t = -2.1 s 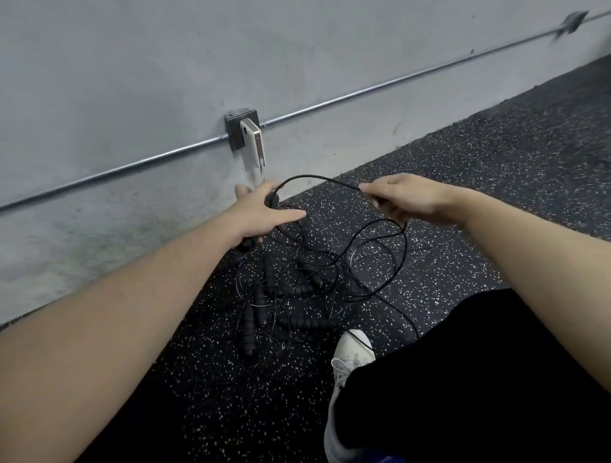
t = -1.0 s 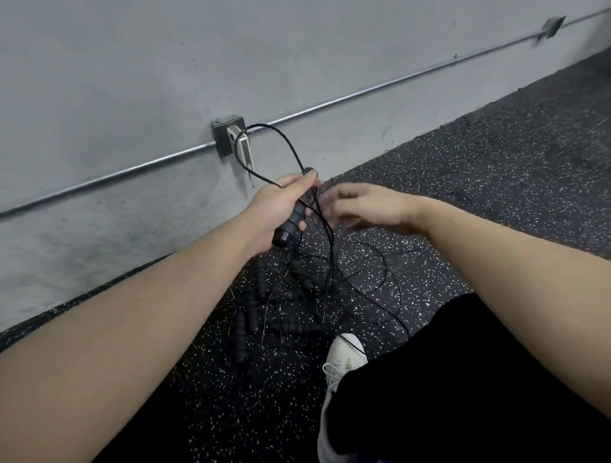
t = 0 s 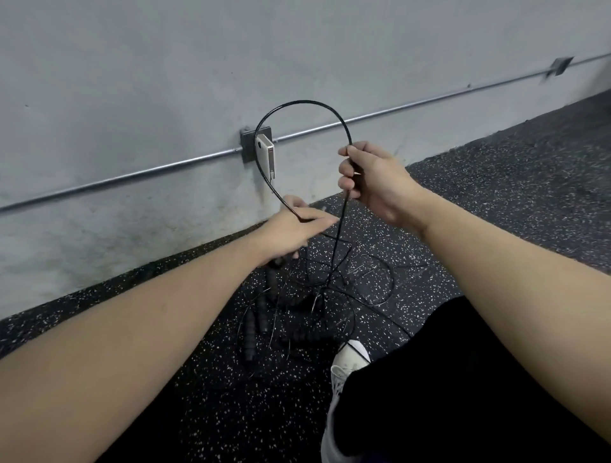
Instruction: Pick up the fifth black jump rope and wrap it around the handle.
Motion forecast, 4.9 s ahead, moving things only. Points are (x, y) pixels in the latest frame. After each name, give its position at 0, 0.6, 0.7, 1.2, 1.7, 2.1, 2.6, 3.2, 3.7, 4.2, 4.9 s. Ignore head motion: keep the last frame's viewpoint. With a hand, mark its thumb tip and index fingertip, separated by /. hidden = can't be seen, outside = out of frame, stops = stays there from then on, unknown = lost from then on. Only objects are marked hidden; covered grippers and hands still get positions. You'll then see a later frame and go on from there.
black jump rope with foam handles: (305, 224) (308, 211) (306, 211) (286, 213) (283, 256) (241, 243) (194, 235) (164, 208) (145, 204) (140, 208) (175, 210)
left hand: (331, 217)/(331, 217) (331, 181)/(338, 188) (327, 173)/(335, 180) (299, 169)/(292, 176) (264, 244)/(290, 238) (261, 208)/(261, 233) (190, 182)/(201, 212) (132, 185)/(143, 190) (136, 175)/(152, 180) (134, 175)/(171, 203) (154, 197)/(193, 218)
right hand: (349, 152)/(343, 155) (351, 219)/(345, 223) (336, 242)/(333, 232) (329, 184)/(322, 193) (316, 170)/(302, 177) (282, 159)/(269, 161) (187, 229)/(188, 223) (153, 169)/(162, 179) (148, 169)/(147, 179) (160, 167)/(191, 177) (192, 152)/(229, 165)

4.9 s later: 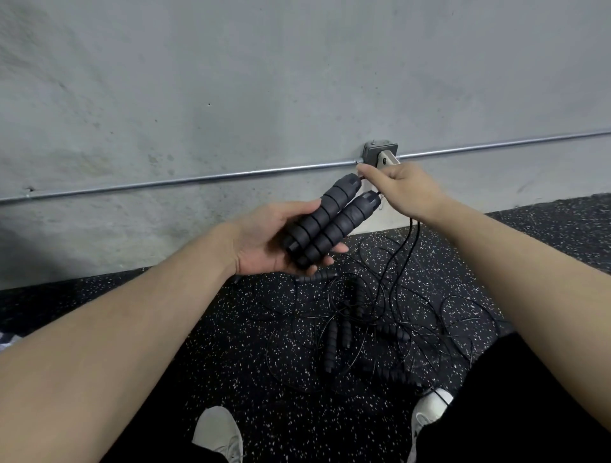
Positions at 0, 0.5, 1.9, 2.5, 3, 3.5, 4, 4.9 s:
black jump rope with foam handles: (330, 220) (327, 194) (300, 175) (304, 164) (360, 186) (383, 289) (361, 260) (307, 180)
left hand: (322, 206)/(344, 230) (324, 201)/(322, 188) (310, 181)/(318, 195) (311, 177)/(305, 178) (335, 195)/(323, 198) (370, 279)/(361, 265) (355, 260)/(340, 243) (295, 201)/(304, 197)
right hand: (356, 167)/(391, 185) (368, 165)/(375, 178) (328, 205)/(334, 212) (366, 219)/(379, 239) (380, 226)/(396, 243) (365, 245)/(371, 242) (339, 216)/(354, 223) (307, 198)/(310, 209)

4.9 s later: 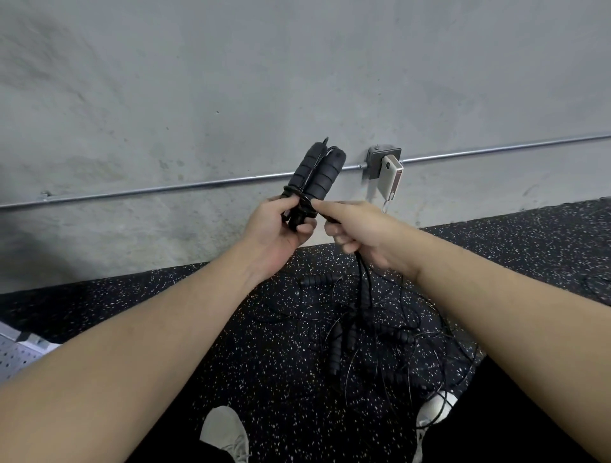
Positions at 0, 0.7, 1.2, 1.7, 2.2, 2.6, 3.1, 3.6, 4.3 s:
black jump rope with foam handles: (311, 183) (331, 181) (331, 177) (347, 240) (356, 268) (345, 245) (323, 205) (326, 189) (336, 197)
left hand: (300, 203)/(308, 200) (310, 187)/(315, 195) (298, 173)/(301, 184) (327, 208)/(328, 225) (344, 231)/(336, 238) (332, 211)/(322, 217) (292, 205)/(288, 206) (289, 205)/(288, 200) (308, 188)/(308, 198)
right hand: (312, 201)/(315, 211) (320, 199)/(326, 221) (318, 224)/(311, 240) (351, 254)/(368, 259) (343, 221)/(353, 232) (343, 198)/(338, 215) (315, 206)/(326, 209) (323, 209)/(334, 213) (362, 224)/(360, 243)

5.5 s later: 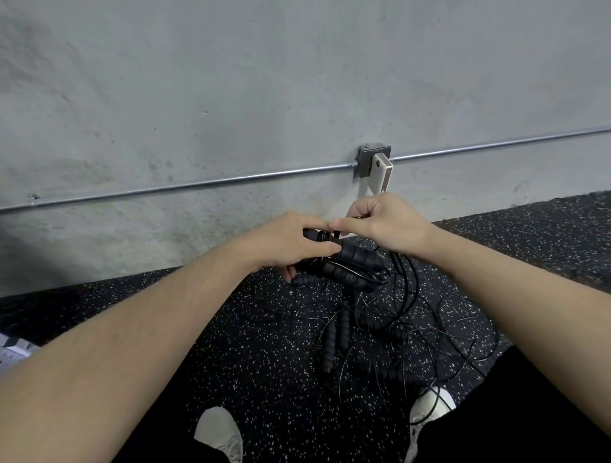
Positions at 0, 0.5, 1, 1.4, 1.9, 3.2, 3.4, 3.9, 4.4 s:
black jump rope with foam handles: (340, 258) (309, 243) (276, 220) (269, 230) (314, 225) (324, 209) (310, 203) (323, 225) (345, 295)
left hand: (339, 244)/(342, 227) (313, 230)/(309, 226) (277, 201)/(284, 195) (272, 210)/(276, 205) (319, 213)/(326, 217) (326, 200)/(327, 210) (309, 195)/(316, 203) (316, 224)/(311, 221) (347, 298)/(342, 280)
right hand: (332, 222)/(348, 233) (336, 245)/(335, 231) (372, 245)/(354, 225) (396, 276)/(376, 254) (322, 233)/(333, 241) (328, 213)/(331, 229) (333, 219)/(336, 237) (352, 241)/(372, 254) (358, 267)/(342, 245)

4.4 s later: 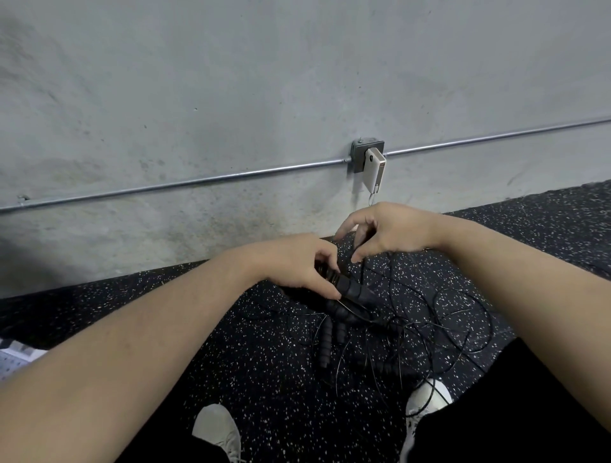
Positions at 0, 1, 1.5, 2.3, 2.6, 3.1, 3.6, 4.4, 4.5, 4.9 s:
black jump rope with foam handles: (338, 290) (278, 226) (307, 217) (315, 209) (309, 197) (300, 196) (291, 198) (355, 295) (352, 293) (348, 280)
left hand: (339, 293)/(335, 276) (283, 219)/(277, 201) (311, 215)/(314, 199) (317, 204)/(308, 192) (309, 189)/(304, 184) (306, 186)/(312, 199) (295, 185)/(308, 199) (351, 318)/(364, 289) (343, 313)/(357, 281) (338, 304)/(352, 253)
right hand: (350, 262)/(335, 240) (380, 206)/(383, 226) (336, 208)/(346, 195) (331, 207)/(336, 230) (328, 202)/(351, 225) (341, 204)/(338, 222) (389, 191)/(382, 214) (374, 159)/(362, 174) (373, 158)/(363, 173) (382, 154)/(382, 167)

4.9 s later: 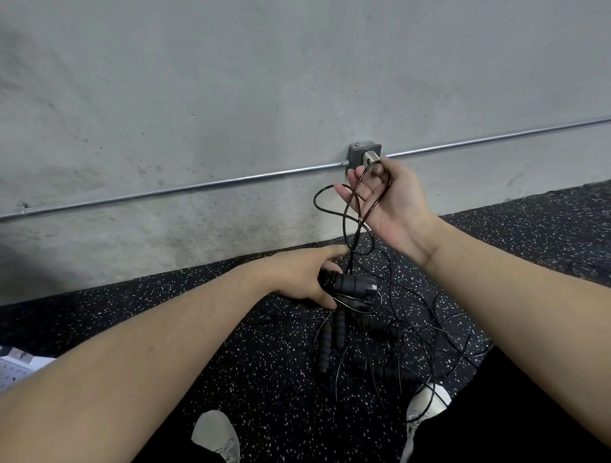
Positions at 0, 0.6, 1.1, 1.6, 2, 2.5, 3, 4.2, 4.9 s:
black jump rope with foam handles: (344, 284) (307, 220) (299, 202) (287, 205) (287, 210) (308, 220) (314, 210) (253, 215) (272, 224)
left hand: (334, 308)/(348, 257) (310, 228)/(317, 193) (300, 213)/(303, 178) (292, 210)/(290, 176) (299, 209)/(292, 176) (316, 225)/(318, 192) (324, 216)/(322, 181) (266, 201)/(262, 176) (271, 201)/(277, 195)
right hand: (376, 158)/(376, 171) (351, 183)/(351, 197) (335, 206)/(337, 212) (371, 198)/(370, 201) (345, 181)/(355, 176) (345, 198)/(334, 198) (324, 211)/(338, 202) (328, 271)/(328, 273) (353, 238)/(352, 256)

